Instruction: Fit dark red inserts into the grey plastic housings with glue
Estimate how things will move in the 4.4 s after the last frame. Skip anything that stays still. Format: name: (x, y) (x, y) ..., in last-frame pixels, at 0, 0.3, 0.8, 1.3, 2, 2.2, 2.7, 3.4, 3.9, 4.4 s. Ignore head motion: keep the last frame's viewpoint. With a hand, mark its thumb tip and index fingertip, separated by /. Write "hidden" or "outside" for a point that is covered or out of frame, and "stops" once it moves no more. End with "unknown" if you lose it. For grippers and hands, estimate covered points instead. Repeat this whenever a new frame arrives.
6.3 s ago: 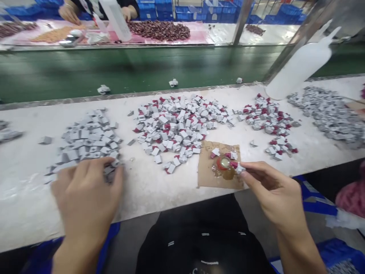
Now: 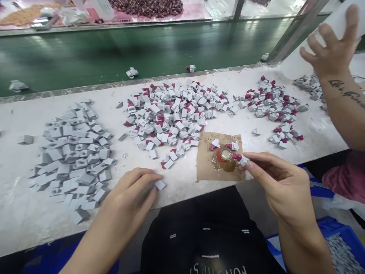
dark red insert with grey end: (241, 159) (247, 155) (240, 157) (241, 156) (231, 141) (205, 97) (192, 64) (141, 65) stops
grey plastic housing: (160, 184) (173, 181) (188, 177) (214, 160) (220, 141) (195, 97) (188, 65) (136, 67) stops
dark red insert with grey end: (265, 56) (265, 56) (265, 56) (265, 56) (265, 56) (265, 56) (253, 84) (235, 125) (247, 154) (253, 168)
left hand: (155, 186)/(164, 181) (169, 185)/(175, 179) (192, 180)/(191, 178) (220, 163)/(217, 158) (224, 142)/(228, 140) (202, 95)/(203, 96) (192, 65)/(189, 63) (226, 126)/(231, 129) (95, 174)/(108, 159) (108, 165)/(115, 164)
right hand: (242, 160)/(243, 156) (248, 156)/(245, 150) (241, 158)/(241, 153) (242, 158)/(238, 152) (232, 143)/(226, 135) (221, 96)/(217, 78) (213, 57)/(214, 55) (230, 129)/(230, 124) unknown

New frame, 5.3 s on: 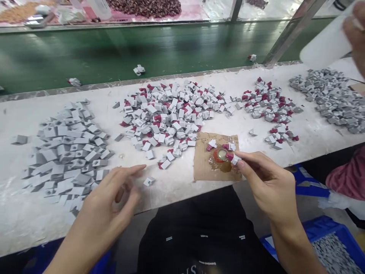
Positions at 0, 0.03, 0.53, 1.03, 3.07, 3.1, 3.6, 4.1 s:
dark red insert with grey end: (233, 158) (232, 158) (230, 160) (246, 158) (162, 57) stops
grey plastic housing: (149, 182) (149, 182) (158, 182) (217, 155) (157, 58) stops
dark red insert with grey end: (252, 58) (252, 58) (252, 58) (252, 58) (240, 141) (242, 144) (234, 153) (243, 156)
left hand: (141, 185)/(148, 170) (143, 186)/(149, 168) (161, 187)/(160, 181) (226, 160)/(223, 154) (102, 158)/(105, 158) (102, 157)/(105, 159) (159, 180)/(163, 179) (172, 182)/(167, 175)
right hand: (236, 162)/(233, 154) (236, 162)/(232, 154) (234, 163)/(229, 155) (246, 157)/(242, 149) (245, 145)/(248, 142) (246, 147)/(248, 145) (236, 160)/(231, 155) (240, 159)/(238, 154)

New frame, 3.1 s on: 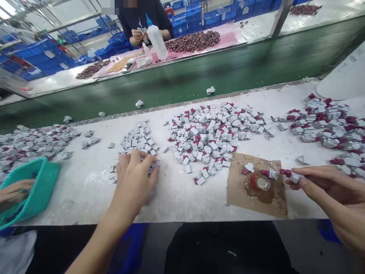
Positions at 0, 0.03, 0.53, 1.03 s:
dark red insert with grey end: (290, 175) (293, 179) (287, 193) (301, 201)
left hand: (155, 165)/(156, 165) (156, 165)/(156, 166) (196, 194)/(199, 193) (209, 199)/(204, 191)
right hand: (293, 175)/(298, 172) (295, 178)/(297, 175) (281, 191)/(275, 185) (287, 192)/(285, 186)

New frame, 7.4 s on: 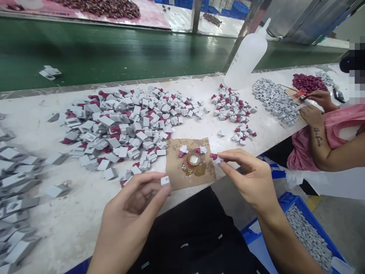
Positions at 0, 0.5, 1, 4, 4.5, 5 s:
dark red insert with grey end: (216, 158) (199, 161) (205, 160) outside stops
grey plastic housing: (165, 180) (175, 171) (190, 162) outside stops
dark red insert with grey end: hidden hidden hidden (218, 155) (199, 160) (198, 160)
left hand: (172, 185)/(162, 178) (181, 174)/(176, 169) (198, 165)/(197, 160) unknown
right hand: (220, 161)/(216, 157) (205, 163)/(195, 161) (206, 163)/(206, 157) (219, 155)/(217, 151) (202, 162)/(200, 157) (200, 161)/(198, 157)

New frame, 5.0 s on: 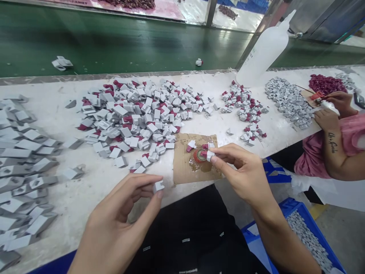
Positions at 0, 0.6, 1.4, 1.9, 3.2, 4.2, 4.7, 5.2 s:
dark red insert with grey end: (207, 155) (221, 156) (172, 100) (143, 62) (43, 53) stops
grey plastic housing: (159, 186) (205, 156) (162, 100) (139, 63) (35, 55) stops
dark red insert with grey end: (199, 62) (199, 62) (199, 62) hidden (221, 164) (208, 157) (209, 158) (218, 158)
grey plastic housing: hidden hidden hidden hidden (70, 178) (123, 195) (135, 205) (141, 203)
left hand: (163, 190)/(161, 181) (211, 161)/(210, 154) (168, 97)/(168, 98) (142, 50)/(138, 64) (65, 184)/(74, 182) (111, 199)/(119, 191) (119, 210)/(134, 192) (146, 202)/(150, 197)
right hand: (209, 156)/(207, 152) (222, 158)/(217, 150) (188, 97)/(180, 88) (152, 58)/(155, 53) (222, 168)/(225, 158) (212, 161)/(207, 155) (213, 160)/(209, 155) (220, 160)/(220, 151)

